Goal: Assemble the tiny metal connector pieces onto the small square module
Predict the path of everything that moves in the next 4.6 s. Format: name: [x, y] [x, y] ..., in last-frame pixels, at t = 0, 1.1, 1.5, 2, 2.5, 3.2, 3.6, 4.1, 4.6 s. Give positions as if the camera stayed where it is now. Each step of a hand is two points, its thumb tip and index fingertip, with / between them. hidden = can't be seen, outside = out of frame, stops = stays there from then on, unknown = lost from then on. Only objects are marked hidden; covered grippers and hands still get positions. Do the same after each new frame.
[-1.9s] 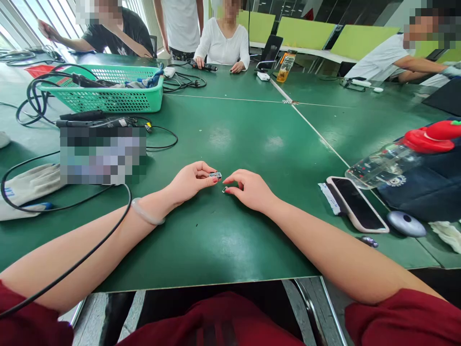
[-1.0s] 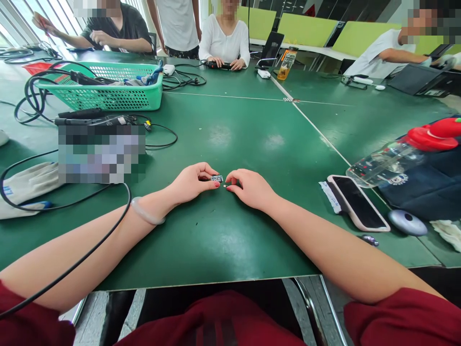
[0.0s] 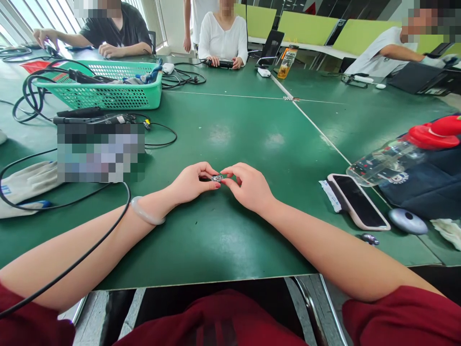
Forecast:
left hand: [222, 186]/[216, 179] [159, 159]/[164, 158] [162, 155]/[164, 154] [216, 168]/[221, 164] [214, 171]/[218, 174] [222, 184]/[225, 173] stops

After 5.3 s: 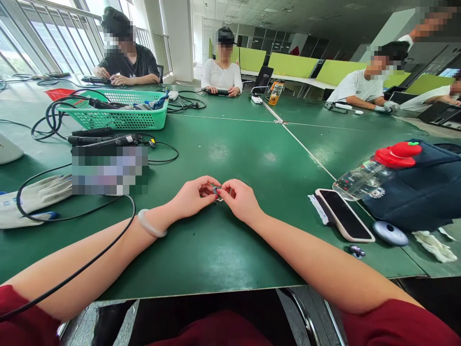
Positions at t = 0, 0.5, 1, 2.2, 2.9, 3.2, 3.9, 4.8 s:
small square module: [215, 190] [216, 192] [217, 192] [218, 190] [218, 190] [217, 191] [207, 185] [213, 190]
left hand: [220, 196]/[220, 188] [217, 198]/[222, 187] [218, 198]/[222, 186] [218, 196]/[221, 188] [218, 196]/[222, 186] [219, 198]/[223, 184] [210, 189]/[215, 186] [215, 195]/[213, 188]
right hand: [219, 190]/[222, 194] [221, 191]/[223, 197] [218, 193]/[219, 195] [222, 188]/[222, 193] [220, 190]/[222, 194] [219, 191]/[221, 196] [214, 206]/[212, 197] [219, 195]/[218, 199]

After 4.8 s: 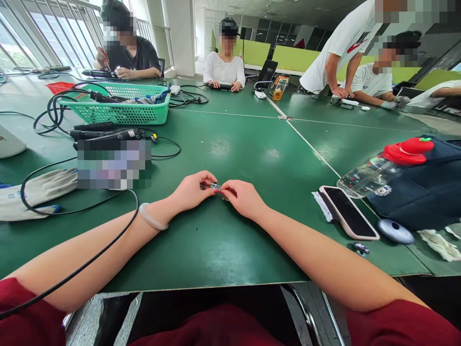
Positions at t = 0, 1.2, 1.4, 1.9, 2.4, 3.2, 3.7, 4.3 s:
right hand: [222, 191]/[220, 195] [224, 187]/[219, 188] [226, 193]/[222, 188] [225, 196]/[226, 199] [228, 192]/[226, 197] [231, 188]/[228, 193] [228, 198]/[227, 199] [229, 198]/[232, 201]

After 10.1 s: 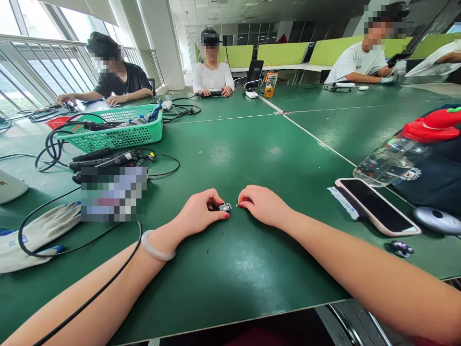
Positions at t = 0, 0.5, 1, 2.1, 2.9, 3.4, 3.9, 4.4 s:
left hand: [228, 215]/[220, 208] [229, 215]/[220, 207] [228, 215]/[221, 208] [231, 215]/[222, 207] [231, 204]/[227, 195] [193, 189]/[197, 184] [167, 188]/[166, 185] [192, 180]/[194, 177]
right hand: [242, 202]/[242, 208] [236, 205]/[238, 209] [247, 203]/[243, 202] [232, 204]/[231, 208] [228, 204]/[230, 201] [233, 196]/[237, 194] [243, 190]/[243, 194] [239, 194]/[238, 198]

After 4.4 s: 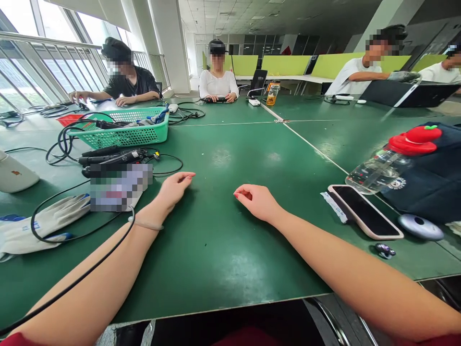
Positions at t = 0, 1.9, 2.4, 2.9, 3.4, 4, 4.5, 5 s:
small square module: hidden [212, 188] [213, 186] hidden hidden [226, 199] [226, 201] [211, 191]
tiny metal connector piece: hidden [241, 202] [241, 202] [241, 202] [235, 202] [229, 197] hidden hidden
left hand: [194, 179]/[196, 177] [215, 188]/[216, 183] [216, 188]/[217, 183] [222, 193]/[222, 190] [221, 192]/[225, 188] [228, 207]/[233, 194] [229, 208]/[234, 193] [217, 196]/[219, 190]

